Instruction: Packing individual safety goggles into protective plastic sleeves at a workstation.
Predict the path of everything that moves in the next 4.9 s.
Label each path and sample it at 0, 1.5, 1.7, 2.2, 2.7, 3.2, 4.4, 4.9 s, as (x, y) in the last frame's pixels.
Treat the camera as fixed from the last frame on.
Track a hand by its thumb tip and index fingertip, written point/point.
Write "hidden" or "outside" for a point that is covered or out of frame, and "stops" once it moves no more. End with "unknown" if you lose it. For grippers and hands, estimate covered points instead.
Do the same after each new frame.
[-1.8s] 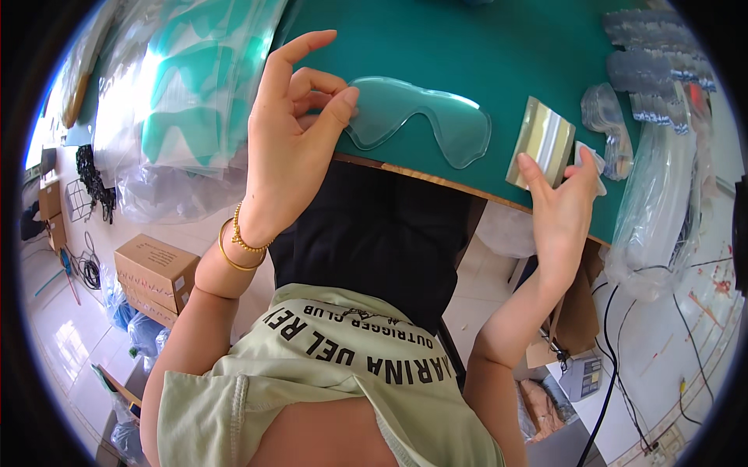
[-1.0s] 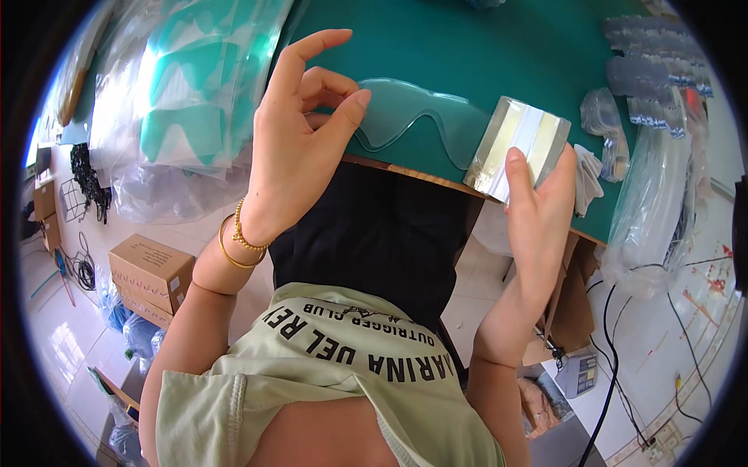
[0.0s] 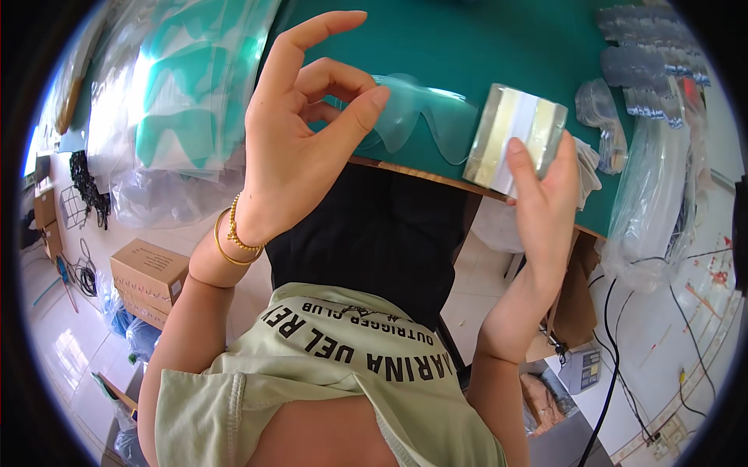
taped squeegee card: (515, 141) (441, 83) (495, 90) (441, 62) (524, 94) (524, 94) (524, 94) (497, 109)
lens-shaped protective film: (411, 105) (385, 104) (405, 102) (384, 105) (407, 102) (406, 97) (408, 101) (398, 103)
left hand: (375, 96)/(348, 22) (340, 113)/(316, 53) (332, 120)/(311, 64) (332, 118)/(315, 68) (342, 123)/(324, 59) (364, 122)/(321, 27) (346, 120)/(314, 44) (353, 126)/(312, 43)
right hand: (515, 135)/(526, 120) (437, 79)/(457, 68) (491, 75)/(497, 67) (435, 55)/(456, 49) (537, 94)/(580, 74) (457, 113)/(466, 71) (519, 109)/(560, 107) (489, 105)/(507, 94)

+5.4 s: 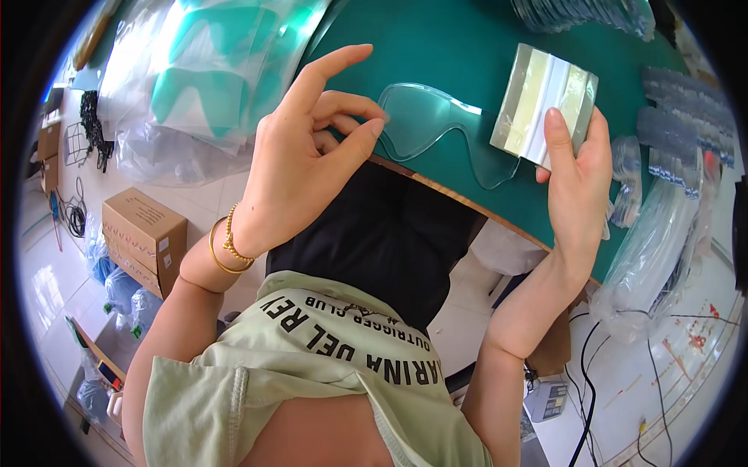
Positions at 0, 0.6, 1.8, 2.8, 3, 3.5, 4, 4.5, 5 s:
taped squeegee card: (545, 110) (446, 86) (465, 87) (584, 121) (581, 110) stops
clear goggle lens: (456, 121) (456, 121) (456, 121) (456, 121) (477, 132) outside hidden hidden hidden
clear goggle lens: hidden hidden hidden (640, 191) (620, 161) (611, 149) (443, 107) stops
white wiping cloth: (608, 219) (608, 219) (608, 219) (608, 219) (608, 219) (608, 219) (597, 205) (432, 125) (405, 90)
left hand: (368, 125)/(361, 52) (363, 131)/(364, 60) (373, 141)/(393, 82) (420, 137)/(452, 93) (444, 110)/(449, 93) unknown
right hand: (553, 104)/(550, 93) (447, 91)/(467, 75) (459, 91)/(485, 70) (603, 133)/(580, 124) (635, 177)/(643, 168) (619, 173)/(631, 152) (607, 188)/(612, 175) (453, 141)/(457, 125) (420, 100)/(432, 97)

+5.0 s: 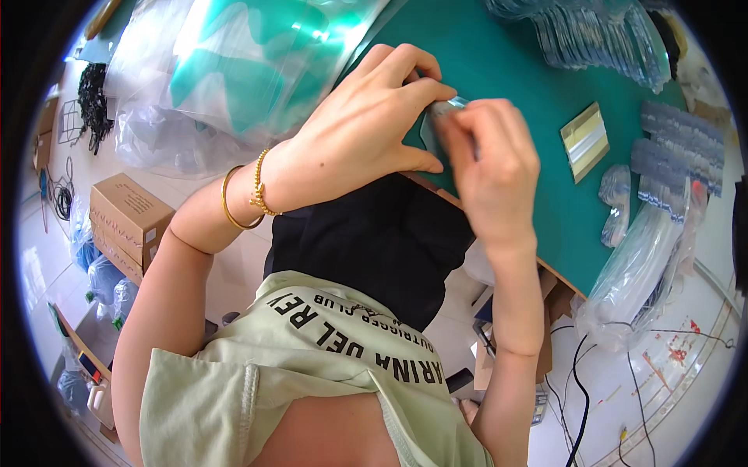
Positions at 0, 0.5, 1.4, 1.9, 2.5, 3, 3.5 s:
white wiping cloth: (444, 113) (474, 123) (569, 229) (571, 240) (574, 269) stops
clear film backing sheet: (231, 84) (231, 84) (231, 84) (266, 38) (269, 49) (265, 55) (284, 63)
left hand: (422, 155)/(447, 93) (421, 159)/(446, 98) (422, 162)/(444, 93) outside outside outside (237, 15)/outside
right hand: (449, 122)/(462, 122) (476, 131)/(488, 134) (580, 215)/(581, 217) (554, 71)/(550, 50) outside outside unknown

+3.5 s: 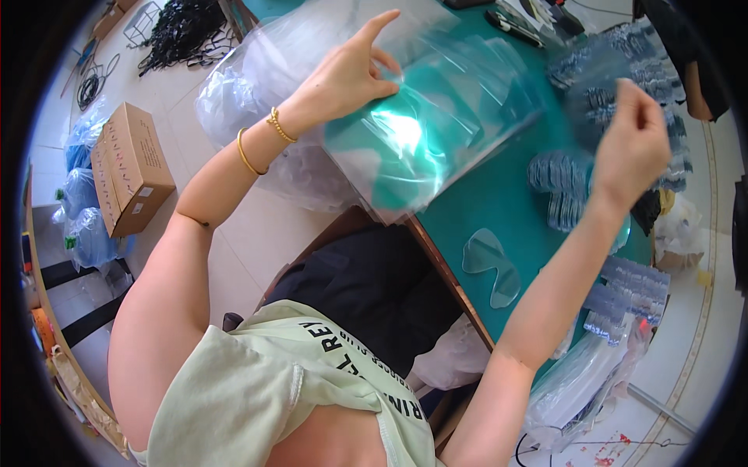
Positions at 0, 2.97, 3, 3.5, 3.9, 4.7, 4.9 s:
taped squeegee card: (556, 278) (556, 278) (557, 274) (531, 289) (530, 305) (541, 297) (531, 287)
lens-shaped protective film: (594, 117) (501, 263) stops
clear film backing sheet: (395, 146) (393, 162) stops
left hand: (394, 91)/(393, 25) (468, 241)/(493, 214) (469, 241)/(493, 214) (474, 241)/(493, 215) (476, 242)/(494, 215) (471, 241)/(490, 200) (469, 240)/(489, 200)
right hand: (625, 81)/(623, 86) (554, 277)/(568, 298) (551, 274)/(571, 298) (522, 288)/(543, 286) (528, 305)/(539, 303) (544, 296)/(549, 289) (535, 285)/(541, 278)

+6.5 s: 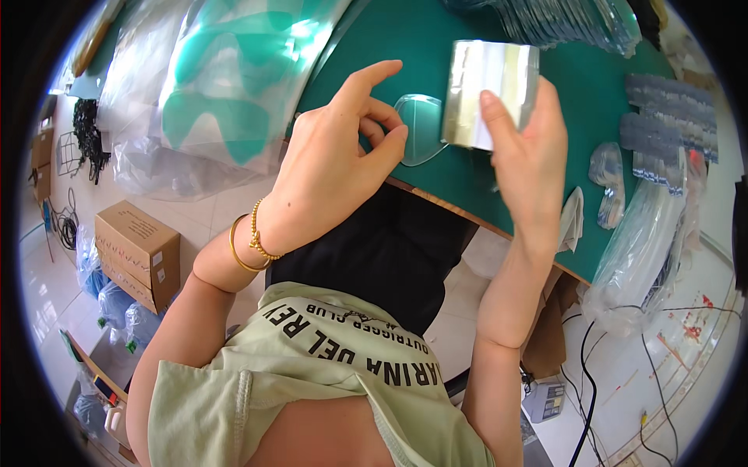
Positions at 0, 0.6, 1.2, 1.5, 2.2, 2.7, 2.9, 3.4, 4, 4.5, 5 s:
taped squeegee card: (490, 96) (537, 114) (579, 140) stops
clear goggle lens: (425, 126) (425, 126) (493, 150) (648, 39) hidden hidden hidden hidden hidden hidden hidden
clear goggle lens: hidden (615, 193) (603, 166) (627, 195) (449, 128) stops
white wiping cloth: (570, 219) (570, 219) (570, 219) (570, 219) (565, 218) (479, 149) (402, 109) (438, 97) (494, 136) (583, 225) (578, 218)
clear film backing sheet: (216, 119) (216, 119) (216, 119) (216, 119) (216, 119) (216, 119) (216, 119) (216, 119) (216, 119) (216, 119) (194, 106)
left hand: (395, 133)/(398, 68) (334, 136)/(355, 92) (463, 127)/(478, 112) outside (417, 138)/(444, 68) (389, 154)/(393, 84) (387, 153)/(390, 90) (382, 151)/(393, 88) (389, 150)/(393, 90) (302, 167)/(300, 130) (142, 100)/(149, 87)
right hand: (486, 92)/(502, 82) (554, 113)/(542, 109) (607, 185)/(618, 167) (627, 192)/(638, 178) (570, 208)/(579, 196) (486, 152)/(493, 129) (405, 125)/(412, 117) (444, 109)/(456, 109) (488, 131)/(500, 138) (610, 201)/(614, 193) (234, 111)/(226, 60)

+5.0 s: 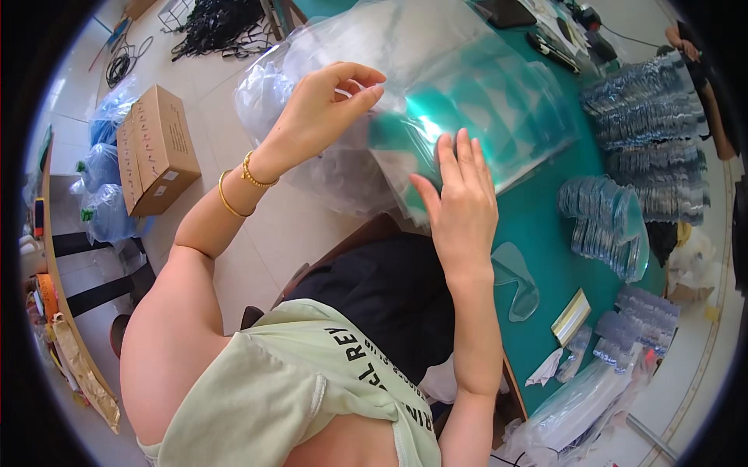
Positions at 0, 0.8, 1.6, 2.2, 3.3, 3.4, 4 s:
lens-shaped protective film: hidden (518, 129) (522, 324) (525, 286) (516, 277) stops
clear film backing sheet: (409, 146) (437, 155) (417, 165) stops
left hand: (378, 93)/(377, 83) (413, 117)/(426, 100) (490, 311)/(496, 292) (507, 264)/(514, 253) (494, 255)/(513, 228) stops
right hand: (422, 174)/(447, 140) (548, 114)/(552, 117) (540, 359)/(544, 336) (535, 326)/(524, 329) (530, 316)/(518, 322) (530, 316)/(518, 322) (569, 319)/(566, 332)

